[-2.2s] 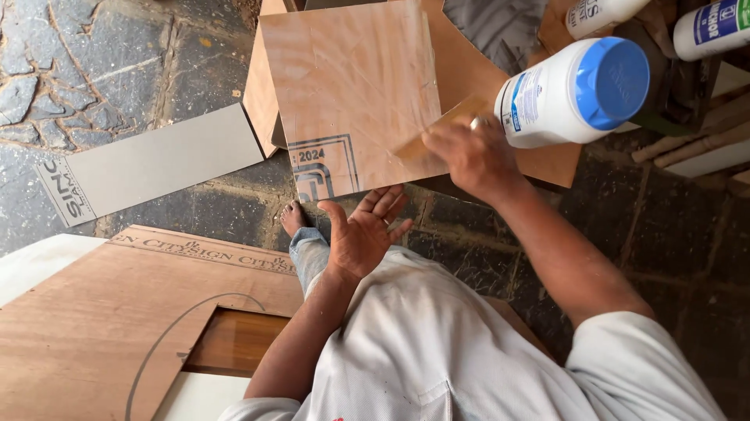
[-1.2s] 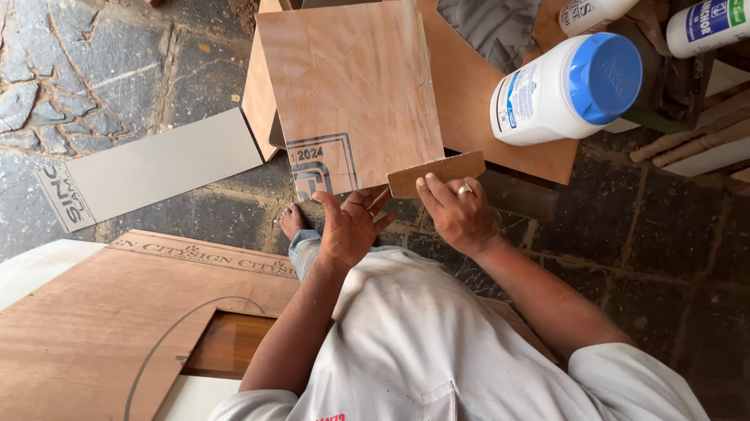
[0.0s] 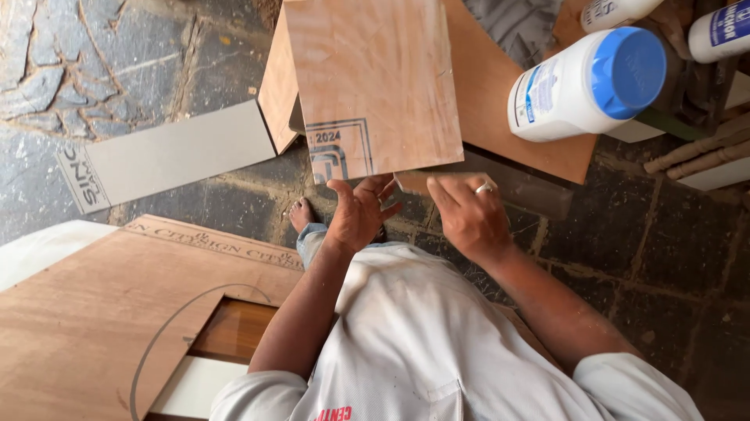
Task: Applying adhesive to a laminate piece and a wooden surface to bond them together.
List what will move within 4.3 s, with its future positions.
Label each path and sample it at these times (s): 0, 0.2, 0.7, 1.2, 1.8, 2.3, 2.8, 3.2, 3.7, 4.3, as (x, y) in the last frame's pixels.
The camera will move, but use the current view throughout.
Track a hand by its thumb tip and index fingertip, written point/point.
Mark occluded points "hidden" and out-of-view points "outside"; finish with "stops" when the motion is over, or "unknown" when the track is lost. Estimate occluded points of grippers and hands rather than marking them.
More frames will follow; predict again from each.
square plywood piece stamped 2024: (375, 84) (380, 85) (381, 85) (380, 87) (383, 93) (383, 89) (391, 92) (397, 93) (397, 93) (386, 90)
brown laminate glue spreader: (424, 181) (425, 173) (403, 204) (474, 220) (468, 164) (534, 175) (749, 66) outside outside outside
off-white laminate sheet with dark back: (516, 23) (516, 23) (516, 23) (516, 23) (516, 23) (516, 23) (516, 23) (516, 23) outside outside
left hand: (327, 184)/(394, 176) (323, 187)/(383, 186) (320, 187)/(385, 181) (324, 185)/(383, 187) (326, 188)/(387, 188) (327, 186)/(393, 185) (342, 193)/(395, 187) (320, 195)/(342, 196) (269, 134)/(272, 129) outside
right hand: (443, 192)/(432, 178) (419, 192)/(412, 175) (432, 208)/(426, 198) (468, 204)/(458, 202) (462, 178)/(460, 172) (487, 192)/(485, 176) (674, 115)/(674, 97) (598, 93)/(612, 80) outside/(509, 0) outside

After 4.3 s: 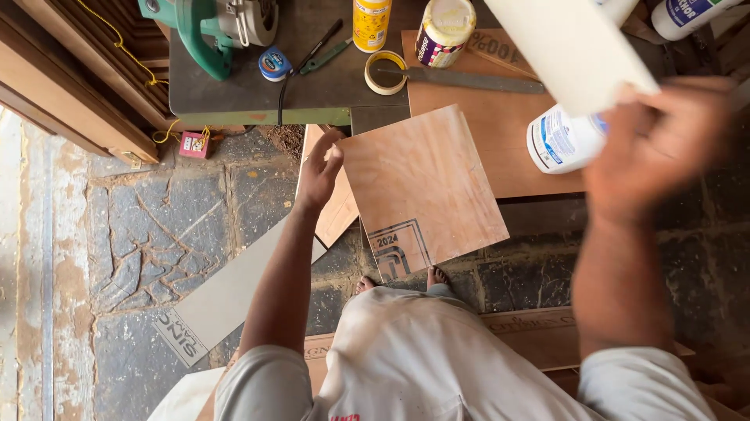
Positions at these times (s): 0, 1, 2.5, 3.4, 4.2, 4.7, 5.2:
square plywood piece stamped 2024: (422, 192) (449, 275) (392, 121) hidden hidden hidden hidden
off-white laminate sheet with dark back: (568, 41) (467, 164) (424, 188) (427, 184) (427, 176) (432, 179) (438, 176)
left hand: (339, 148)/(330, 130) (347, 233)/(342, 203) (364, 251)/(356, 238) (367, 250)/(362, 238) (368, 245)/(365, 232) (388, 260)/(377, 225) (402, 259)/(363, 223)
right hand: (640, 92)/(650, 92) (578, 137)/(587, 136) (491, 260)/(503, 247) (501, 256)/(504, 245) (499, 244)/(504, 234) (477, 239)/(509, 202) (485, 253)/(525, 214)

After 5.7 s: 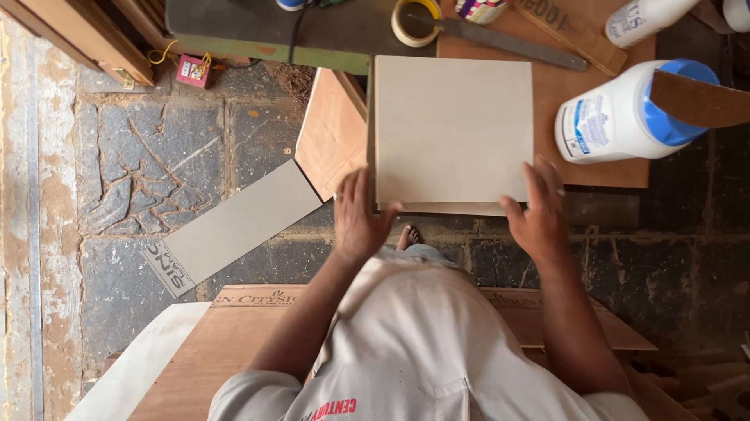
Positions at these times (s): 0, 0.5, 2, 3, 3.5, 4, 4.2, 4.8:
off-white laminate sheet with dark back: (454, 130) (449, 135) (433, 145) (449, 134) (448, 137) (441, 141) (436, 147) (440, 148)
left hand: (406, 209)/(365, 166) (442, 170)/(430, 132) (389, 100)/(367, 76) (393, 214)/(369, 186) (388, 209)/(366, 190) (383, 212)/(360, 174) stops
right hand: (498, 197)/(525, 163) (461, 182)/(478, 141) (474, 101)/(496, 75) (505, 207)/(532, 187) (511, 211)/(528, 197) (405, 195)/(417, 146) (440, 133)/(467, 90) (415, 125)/(441, 78)

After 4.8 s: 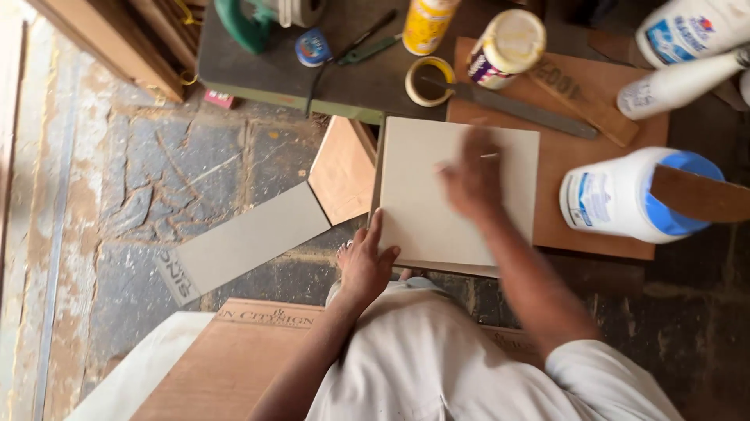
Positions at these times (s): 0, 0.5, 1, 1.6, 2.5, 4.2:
off-white laminate sheet with dark back: (457, 192) (454, 192) (452, 188) (451, 187) (456, 192) (453, 167)
left hand: (395, 248)/(374, 207) (393, 249)/(373, 208) (388, 244)/(367, 205) (388, 244)/(367, 205) (435, 189)/(405, 143) (372, 223)/(358, 199)
right hand: (435, 166)/(466, 125) (378, 192)/(377, 147) (419, 193)/(427, 150) (376, 198)/(377, 155) (448, 203)/(453, 168) (514, 247)/(531, 235)

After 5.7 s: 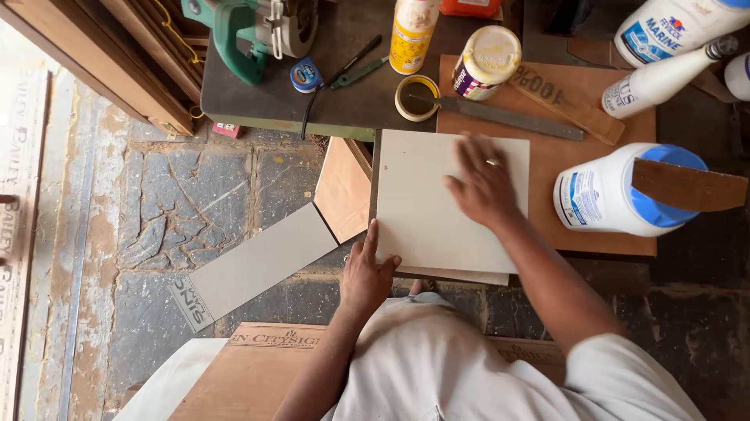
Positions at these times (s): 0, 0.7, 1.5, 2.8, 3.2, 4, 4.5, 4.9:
off-white laminate sheet with dark back: (451, 201) (452, 212) (452, 206) (460, 198) (464, 196) stops
left hand: (397, 260)/(371, 219) (436, 152)/(409, 115) (443, 169)/(418, 125) (413, 231)/(393, 200) (400, 264)/(385, 246) (433, 272)/(386, 242) (405, 263)/(386, 245) (404, 263)/(388, 247)
right hand: (441, 183)/(455, 144) (465, 198)/(476, 164) (465, 193)/(476, 159) (523, 278)/(535, 261) (519, 278)/(540, 270) (497, 279)/(542, 254) (514, 277)/(538, 271) (515, 277)/(538, 272)

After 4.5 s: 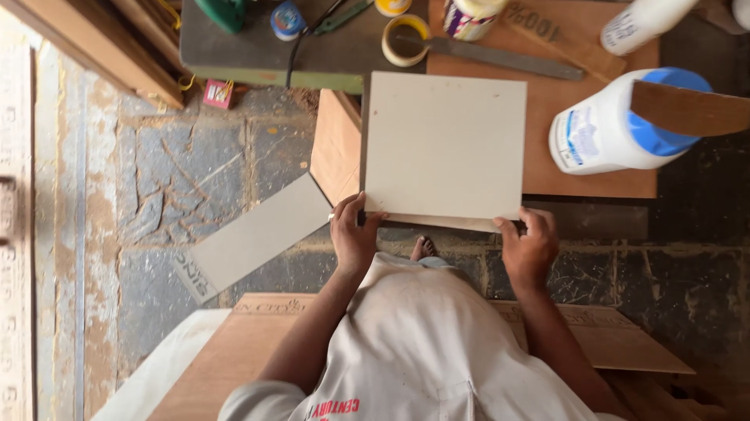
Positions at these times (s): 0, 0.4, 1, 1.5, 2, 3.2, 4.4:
off-white laminate sheet with dark back: (445, 145) (448, 146) (450, 150) (441, 148) (441, 148) (450, 132) (469, 158)
masking tape roll: (405, 40) (405, 40) (405, 40) (405, 40) (394, 26) (570, 210) (570, 211)
left hand: (383, 214)/(363, 196) (383, 214)/(365, 198) (382, 215)/(366, 198) (341, 192)/(343, 185) (309, 216)/(311, 213) (387, 169)/(383, 173) (405, 203)/(399, 184)
right hand: (495, 220)/(519, 213) (495, 221)/(519, 214) (502, 224)/(522, 217) (508, 190)/(509, 192) (366, 52)/(380, 45) (541, 213)/(547, 209) (548, 222)/(551, 216)

